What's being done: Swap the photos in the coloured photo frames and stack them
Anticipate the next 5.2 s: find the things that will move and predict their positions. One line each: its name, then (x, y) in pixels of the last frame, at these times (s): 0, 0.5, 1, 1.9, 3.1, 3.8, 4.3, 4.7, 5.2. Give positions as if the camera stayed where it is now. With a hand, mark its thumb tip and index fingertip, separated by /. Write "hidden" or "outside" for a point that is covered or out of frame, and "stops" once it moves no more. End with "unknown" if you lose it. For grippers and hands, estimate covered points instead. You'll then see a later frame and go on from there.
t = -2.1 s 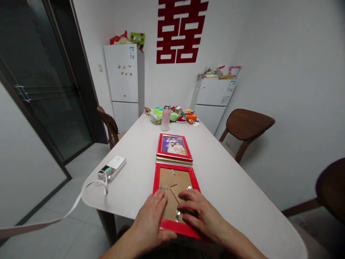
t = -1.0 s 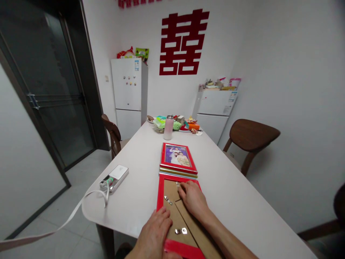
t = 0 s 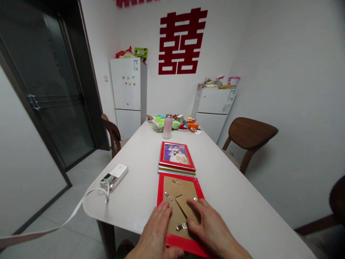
red photo frame: (181, 209) (185, 211) (188, 209) stops
brown backing board with stand: (181, 207) (152, 194) (139, 196) (136, 197) stops
photo of couple in red dress and dark suit: hidden (184, 210) (187, 209) (162, 194) (163, 200) (195, 205) (193, 208) stops
left hand: (180, 252)/(173, 209) (140, 192)/(138, 178) (130, 196)/(129, 182) (154, 199)/(152, 180) (161, 233)/(168, 204) (169, 210)/(166, 189) (182, 242)/(182, 214) (182, 242)/(180, 212) (181, 242)/(180, 213)
right hand: (191, 218)/(186, 201) (187, 201)/(185, 189) (205, 199)/(203, 186) (209, 198)/(208, 185) (173, 192)/(168, 189) (204, 193)/(198, 182) (202, 193)/(194, 185) (203, 194)/(199, 186) (202, 194)/(198, 186)

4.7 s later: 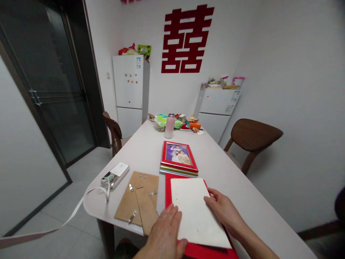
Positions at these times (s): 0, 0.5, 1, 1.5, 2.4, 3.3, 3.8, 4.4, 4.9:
brown backing board with stand: (139, 199) (139, 199) (139, 199) (139, 197) (192, 209) (193, 209) (196, 208) (195, 207) (191, 208)
left hand: (184, 245)/(182, 214) (184, 245)/(182, 214) (185, 246)/(183, 217) (125, 232)/(132, 203) (192, 243)/(187, 215) outside/(187, 221) outside/(187, 222) outside/(187, 223) outside/(188, 220)
right hand: (206, 196)/(201, 188) (205, 196)/(200, 187) (201, 200)/(202, 191) (142, 228)/(142, 203) (211, 241)/(201, 219) (206, 209)/(202, 204) (203, 238)/(191, 228) (193, 234)/(191, 242) (182, 203)/(177, 201)

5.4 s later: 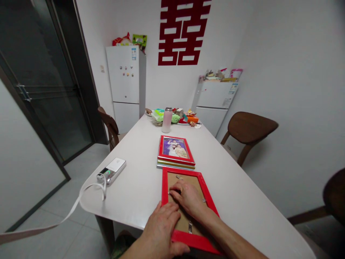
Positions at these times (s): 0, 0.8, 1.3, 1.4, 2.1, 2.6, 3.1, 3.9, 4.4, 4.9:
red photo frame: (187, 203) (189, 203) (224, 192) (228, 189) (234, 183) stops
brown backing board with stand: (186, 201) (190, 202) (219, 192) hidden hidden hidden hidden hidden hidden hidden
red photo frame: (176, 149) (176, 149) (176, 149) (176, 149) (176, 149) (175, 147) (176, 174) (181, 207) (180, 205) (177, 202)
purple wedding photo with cream printed back: (176, 148) (176, 148) (176, 148) (176, 148) (176, 148) (175, 146) (178, 172) hidden hidden hidden
left hand: (190, 257)/(183, 214) (192, 252)/(190, 224) (249, 241)/(224, 209) (248, 216)/(216, 179) (225, 201)/(224, 187) (180, 174)/(177, 170) (170, 176)/(171, 170) (193, 253)/(197, 230) (193, 251)/(197, 229) (174, 248)/(167, 204)
right hand: (174, 188)/(171, 190) (197, 177)/(194, 176) (229, 204)/(214, 194) (247, 198)/(233, 187) (252, 181)/(250, 180) (182, 163)/(180, 155) (183, 177)/(183, 165) (199, 199)/(195, 183) (196, 195)/(191, 191) (184, 221)/(176, 215)

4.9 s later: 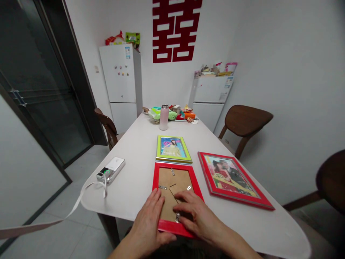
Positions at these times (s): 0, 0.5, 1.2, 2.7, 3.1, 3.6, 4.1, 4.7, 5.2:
red photo frame: (176, 196) (178, 198) (179, 197) (181, 198) (184, 197) (185, 197) (185, 198) stops
brown backing board with stand: (176, 195) (177, 199) (178, 196) (137, 187) (139, 190) (123, 183) stops
purple wedding photo with cream printed back: hidden hidden hidden (180, 197) (183, 195) (175, 181) (151, 191) (152, 192) (152, 186)
left hand: (174, 239)/(166, 198) (176, 242)/(165, 198) (175, 238)/(167, 195) (124, 191)/(121, 179) (135, 197)/(136, 182) (180, 209)/(186, 181) (135, 202)/(133, 184) (136, 203)/(136, 187) (153, 211)/(162, 188)
right hand: (182, 213)/(174, 209) (170, 201)/(166, 196) (173, 173)/(172, 171) (200, 196)/(198, 183) (200, 191)/(202, 174) (199, 189)/(203, 173) (201, 192)/(201, 182) (181, 190)/(179, 181) (163, 177)/(159, 173)

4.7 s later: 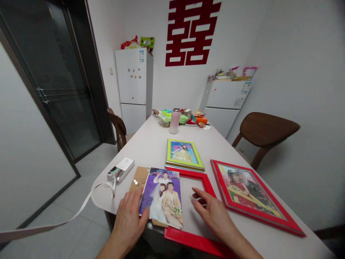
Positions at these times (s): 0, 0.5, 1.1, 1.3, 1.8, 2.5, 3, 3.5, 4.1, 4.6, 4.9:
brown backing board with stand: (139, 183) (139, 183) (139, 183) (139, 183) (139, 183) (139, 183) (144, 189) (142, 191) (144, 180) (196, 203) (197, 200)
purple wedding photo with cream printed back: (163, 196) (164, 190) (185, 186) (199, 198) (199, 202) (194, 203) (192, 205) (192, 205) (192, 205) hidden hidden
left hand: (146, 206)/(146, 190) (164, 217)/(174, 194) (176, 191)/(176, 181) (179, 204)/(173, 184) (184, 235)/(185, 208) (192, 229)/(189, 208) (138, 224)/(138, 195) (135, 223)/(137, 199) (135, 204)/(136, 188) (183, 231)/(182, 208) (183, 225)/(184, 213)
right hand: (193, 199)/(191, 188) (177, 183)/(171, 177) (199, 184)/(192, 180) (210, 186)/(204, 178) (204, 189)/(198, 180) (202, 190)/(207, 189) (184, 182)/(187, 180) (181, 187)/(183, 184) (153, 194)/(154, 173) (210, 220)/(201, 204) (205, 224)/(199, 206)

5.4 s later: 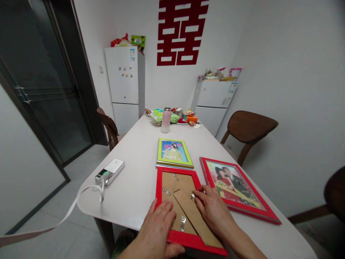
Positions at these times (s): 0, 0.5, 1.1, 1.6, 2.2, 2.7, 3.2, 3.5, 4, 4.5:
red photo frame: (183, 205) (181, 204) (181, 204) (180, 204) (180, 205) (185, 197) (236, 178) (238, 179) (236, 182) (236, 182)
brown backing board with stand: (182, 204) (181, 203) (180, 203) (179, 203) (180, 204) (187, 195) hidden hidden hidden hidden
lime green photo frame with photo: (174, 152) (174, 152) (174, 152) (174, 152) (174, 152) (174, 152) (174, 152) (174, 152) (174, 152) (173, 164)
left hand: (185, 255)/(177, 215) (182, 256)/(175, 222) (182, 258)/(174, 228) outside/(174, 226) outside/(175, 221) (189, 238)/(190, 221) (219, 188)/(207, 166) (224, 193)/(218, 176) (186, 186)/(185, 174) (162, 171)/(164, 170)
right hand: (197, 196)/(193, 195) (191, 215)/(185, 209) (179, 213)/(171, 208) (168, 193)/(163, 193) (177, 174)/(177, 177) unknown

